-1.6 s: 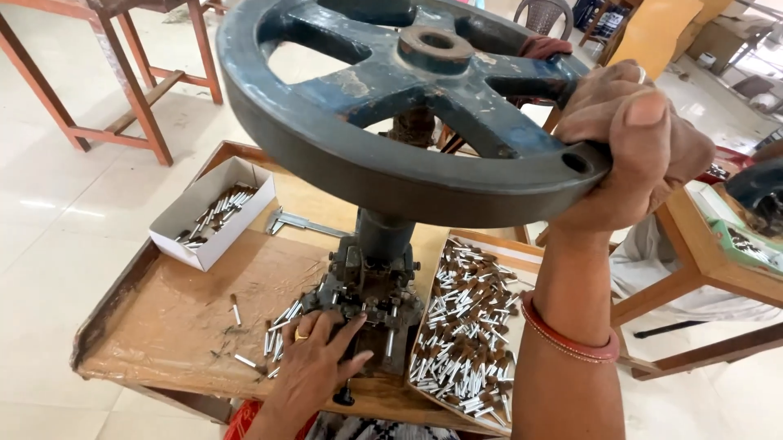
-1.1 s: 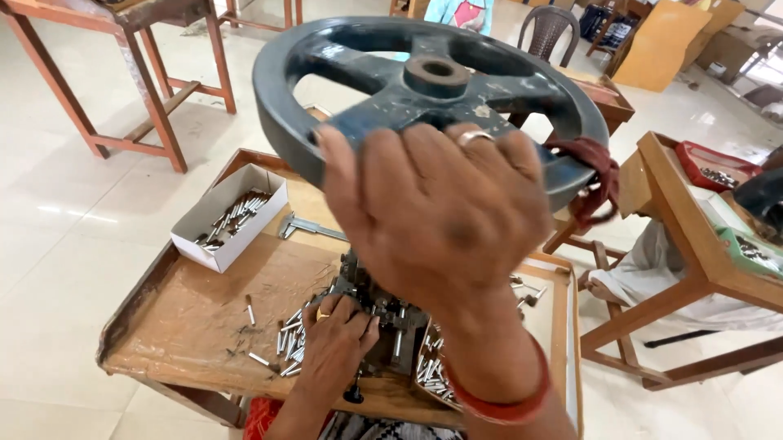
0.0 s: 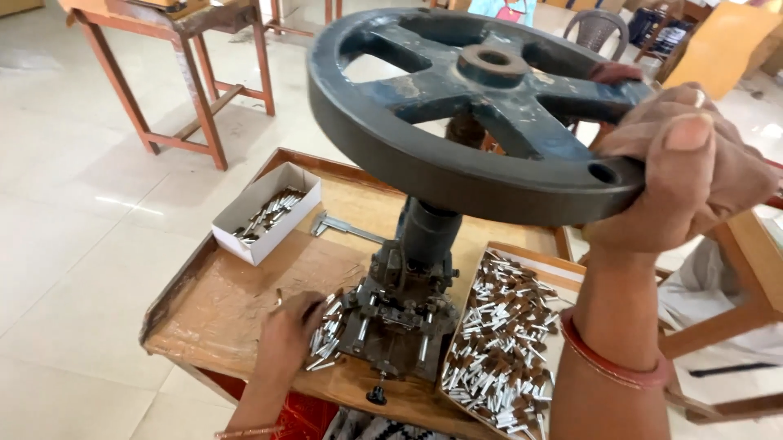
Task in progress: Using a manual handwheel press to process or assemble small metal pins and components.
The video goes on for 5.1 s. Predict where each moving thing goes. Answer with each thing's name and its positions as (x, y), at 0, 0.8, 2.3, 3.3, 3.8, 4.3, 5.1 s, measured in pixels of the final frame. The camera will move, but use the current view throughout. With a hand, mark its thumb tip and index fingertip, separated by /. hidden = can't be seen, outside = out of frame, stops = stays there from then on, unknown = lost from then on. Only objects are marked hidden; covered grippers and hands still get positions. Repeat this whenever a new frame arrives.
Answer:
blue metal press handwheel: (483, 98) (479, 90) (480, 98) (502, 98) (483, 94) (487, 92) (492, 97)
small metal pin with brown tip: hidden hidden (297, 297) (407, 320) (463, 334) hidden hidden
left hand: (329, 308)/(325, 304) (403, 357)/(395, 314) (293, 315)/(289, 308) (406, 340)/(398, 317) (444, 346)/(464, 335) (312, 315)/(310, 308) (406, 348)/(399, 316)
right hand: (690, 117)/(629, 164) (712, 123)/(640, 138) (682, 138)/(620, 160) (475, 125)/(485, 183) (704, 130)/(633, 174) (691, 142)/(627, 156) (692, 130)/(615, 165)

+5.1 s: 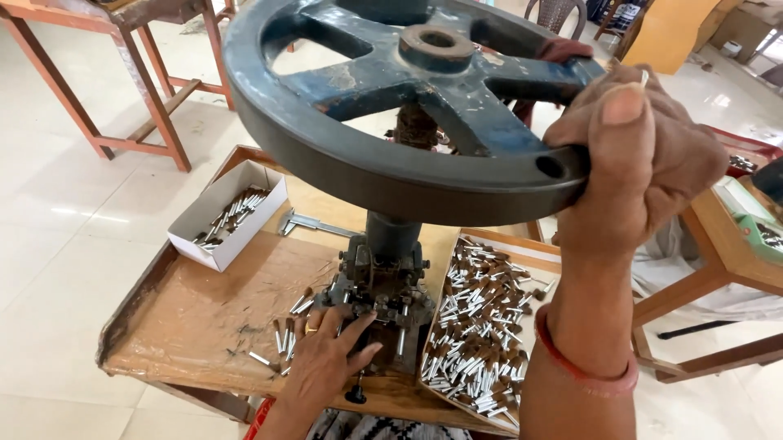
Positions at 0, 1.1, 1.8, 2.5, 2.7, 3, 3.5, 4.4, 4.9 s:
blue metal press handwheel: (425, 83) (425, 81) (414, 77) (405, 79) (427, 86) (418, 81) (410, 78) (416, 80) (420, 70)
small metal pin with brown tip: hidden hidden hidden hidden hidden hidden hidden (361, 316) (376, 311)
left hand: (378, 347)/(368, 314) (290, 308)/(284, 307) (382, 341)/(362, 301) (373, 325)/(372, 312) (430, 352)/(439, 344) (358, 326)/(347, 320) (411, 338)/(417, 317) (354, 330)/(350, 323) (377, 354)/(364, 310)
right hand: (623, 108)/(556, 148) (625, 104)/(564, 139) (645, 94)/(572, 129) (571, 121)/(543, 156) (633, 116)/(572, 142) (627, 110)/(568, 147) (601, 103)/(531, 136) (648, 100)/(585, 123) (652, 86)/(578, 128)

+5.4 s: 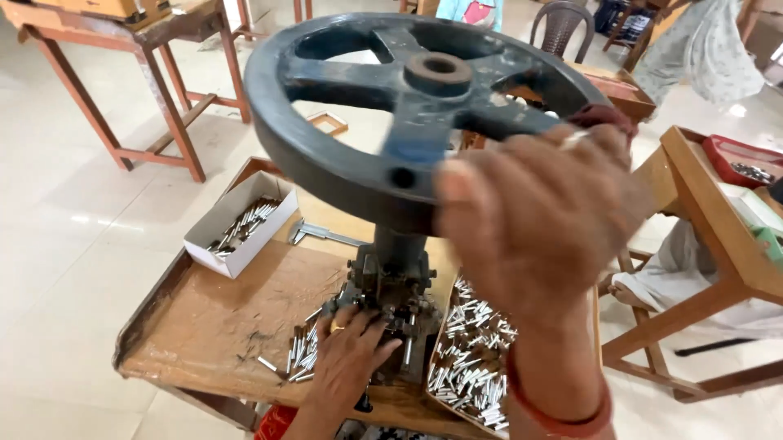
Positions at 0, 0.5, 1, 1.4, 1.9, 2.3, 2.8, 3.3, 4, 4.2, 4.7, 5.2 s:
blue metal press handwheel: (431, 101) (468, 105) (456, 100) (450, 99) (460, 104) (469, 90) (478, 96) (458, 99) (478, 98) (458, 105) (474, 108) (456, 103)
small metal pin with brown tip: hidden hidden (367, 328) (396, 315) hidden hidden hidden hidden hidden hidden hidden hidden
small metal pin with brown tip: hidden hidden hidden hidden hidden hidden hidden (380, 327) (397, 321) hidden hidden hidden
left hand: (395, 340)/(384, 324) (365, 322)/(356, 330) (353, 337)/(356, 328) (405, 350)/(389, 310) (400, 341)/(394, 324) (459, 362)/(464, 339) (298, 349)/(291, 342) (369, 341)/(368, 331) (395, 349)/(390, 321) (395, 345)/(386, 329) (442, 377)/(438, 365) (301, 351)/(298, 332)
right hand: (479, 167)/(483, 185) (681, 150)/(610, 172) (663, 139)/(632, 141) (662, 121)/(588, 151) (345, 146)/(408, 203) (670, 128)/(612, 157) (604, 131)/(597, 149) (679, 128)/(627, 143) (584, 138)/(555, 195) (347, 151)/(406, 209) (646, 142)/(587, 157) (660, 134)/(602, 164)

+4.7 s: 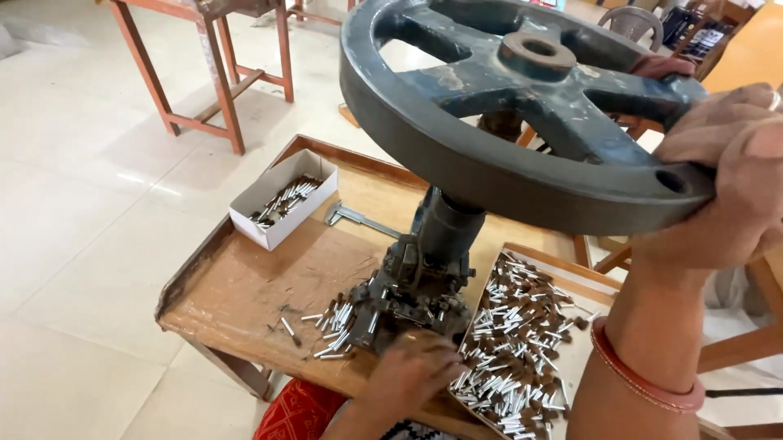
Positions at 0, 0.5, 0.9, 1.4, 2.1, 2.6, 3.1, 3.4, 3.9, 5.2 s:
blue metal press handwheel: (525, 92) (508, 84) (506, 78) (517, 69) (530, 66) (511, 65) (549, 91) (561, 97) (572, 110) (494, 81)
small metal pin with brown tip: hidden hidden hidden hidden hidden hidden hidden (314, 294) (310, 295) (352, 313)
left hand: (458, 367)/(453, 356) (317, 329)/(315, 311) (441, 339)/(435, 304) (414, 324)/(423, 311) unknown
right hand: (719, 136)/(644, 151) (740, 127)/(663, 159) (706, 113)/(632, 134) (689, 87)/(619, 126) (722, 100)/(638, 138) (734, 90)/(640, 127) (694, 115)/(607, 133) (675, 107)/(605, 123) (667, 115)/(607, 127) (717, 112)/(631, 132)

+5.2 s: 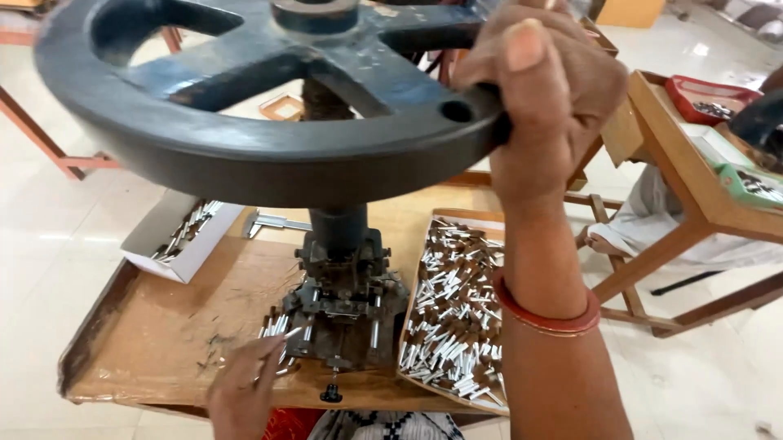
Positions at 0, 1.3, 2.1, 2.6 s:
blue metal press handwheel: (300, 61) (286, 64) (325, 56) (326, 63)
left hand: (279, 348)/(277, 340) (355, 330)/(339, 318) (251, 353)/(242, 342) (341, 325)/(333, 320)
right hand: (526, 52)/(472, 90) (311, 133)/(354, 161) (515, 76)/(470, 110) (564, 51)/(503, 89)

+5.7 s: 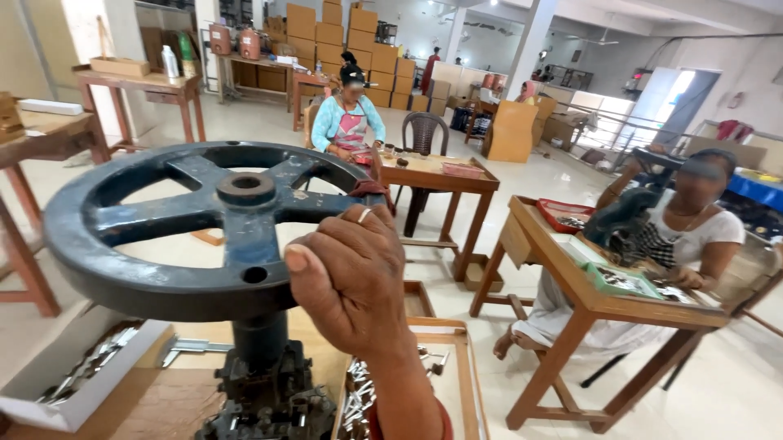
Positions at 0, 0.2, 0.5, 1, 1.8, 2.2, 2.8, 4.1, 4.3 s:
blue metal press handwheel: (232, 214) (241, 219) (243, 213) (261, 224) (230, 232) (250, 223) (257, 223) (266, 218) (277, 219)
small metal pin with brown tip: hidden hidden outside (270, 439) hidden hidden hidden hidden hidden
small metal pin with brown tip: hidden hidden hidden hidden hidden hidden outside (345, 438) hidden
right hand: (293, 244)/(302, 261) (316, 251)/(313, 257) (392, 235)/(385, 248) (422, 230)/(394, 248) (332, 256)/(319, 270) (355, 249)/(341, 264) (406, 238)/(383, 252) (415, 230)/(389, 250) (416, 227)/(394, 249)

